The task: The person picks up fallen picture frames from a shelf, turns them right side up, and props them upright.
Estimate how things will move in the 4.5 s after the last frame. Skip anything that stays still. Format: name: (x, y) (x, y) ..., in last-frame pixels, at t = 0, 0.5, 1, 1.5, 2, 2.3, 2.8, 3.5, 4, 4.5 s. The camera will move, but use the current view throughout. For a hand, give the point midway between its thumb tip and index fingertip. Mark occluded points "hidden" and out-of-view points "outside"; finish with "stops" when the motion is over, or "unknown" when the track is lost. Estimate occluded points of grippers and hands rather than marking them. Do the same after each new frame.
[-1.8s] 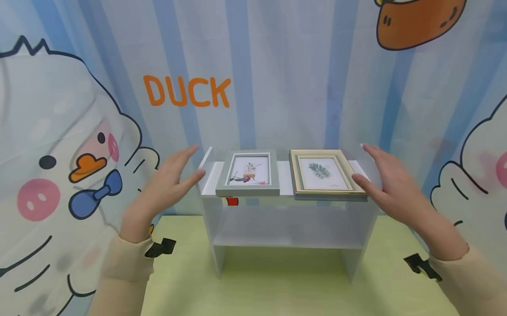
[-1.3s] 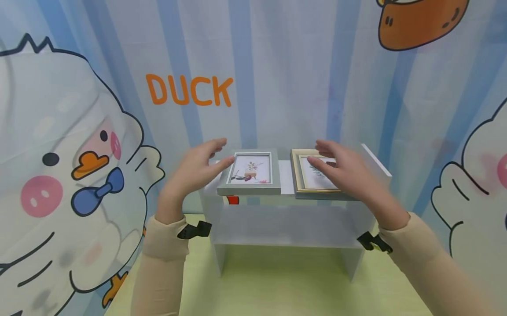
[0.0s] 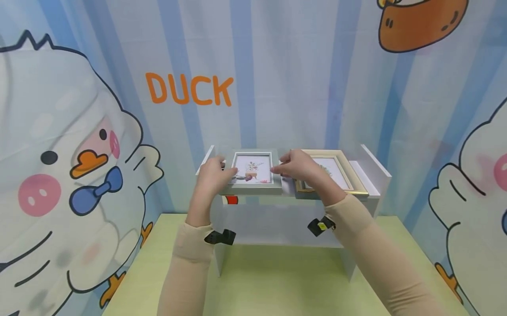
gray picture frame with flower print: (252, 169) (254, 169) (254, 165) (253, 158) (252, 151) (251, 148) stops
left hand: (232, 164) (230, 162) (229, 160) (228, 156) (226, 151) (228, 149) (227, 150) (226, 152) (226, 154) (227, 156)
right hand: (274, 165) (276, 165) (277, 164) (277, 160) (276, 154) (276, 151) (276, 150) (275, 149) (276, 149) (278, 142)

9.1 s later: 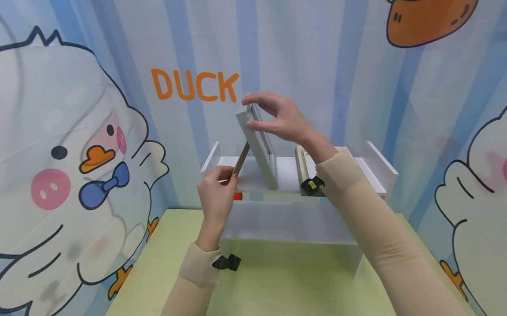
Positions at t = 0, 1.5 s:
left hand: (236, 170) (235, 153)
right hand: (246, 118) (253, 111)

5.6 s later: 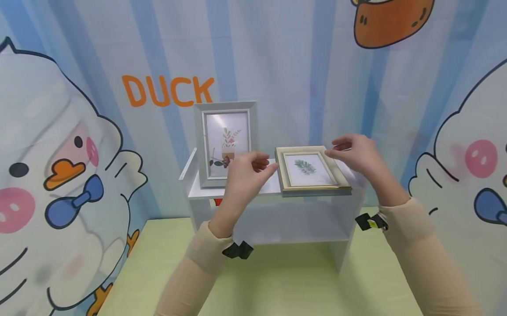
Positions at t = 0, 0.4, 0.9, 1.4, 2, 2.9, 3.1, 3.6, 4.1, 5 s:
gold picture frame with leaf print: (309, 170) (309, 170) (308, 170) (307, 164) (306, 155) (305, 143) (305, 142) (309, 141) stops
left hand: (272, 162) (284, 176) (283, 174) (280, 170) (278, 166) (275, 160) (274, 158) (276, 154) (277, 156) (283, 160)
right hand: (321, 148) (325, 161) (324, 165) (328, 162) (329, 155) (328, 147) (329, 147) (330, 148) (331, 149) (343, 120)

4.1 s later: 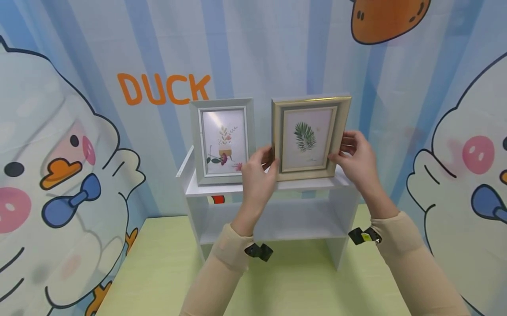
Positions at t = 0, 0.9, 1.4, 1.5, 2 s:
left hand: (274, 154) (279, 158) (289, 159) stops
right hand: (328, 146) (339, 117) (328, 108) (325, 106) (311, 104)

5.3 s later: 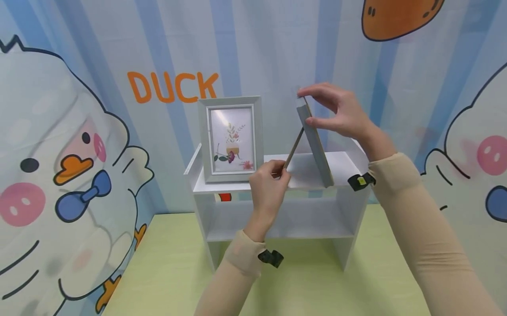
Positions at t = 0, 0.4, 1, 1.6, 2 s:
left hand: (282, 166) (281, 166) (296, 147) (310, 144) (312, 147)
right hand: (298, 113) (296, 114) (309, 106) (305, 118) (302, 125)

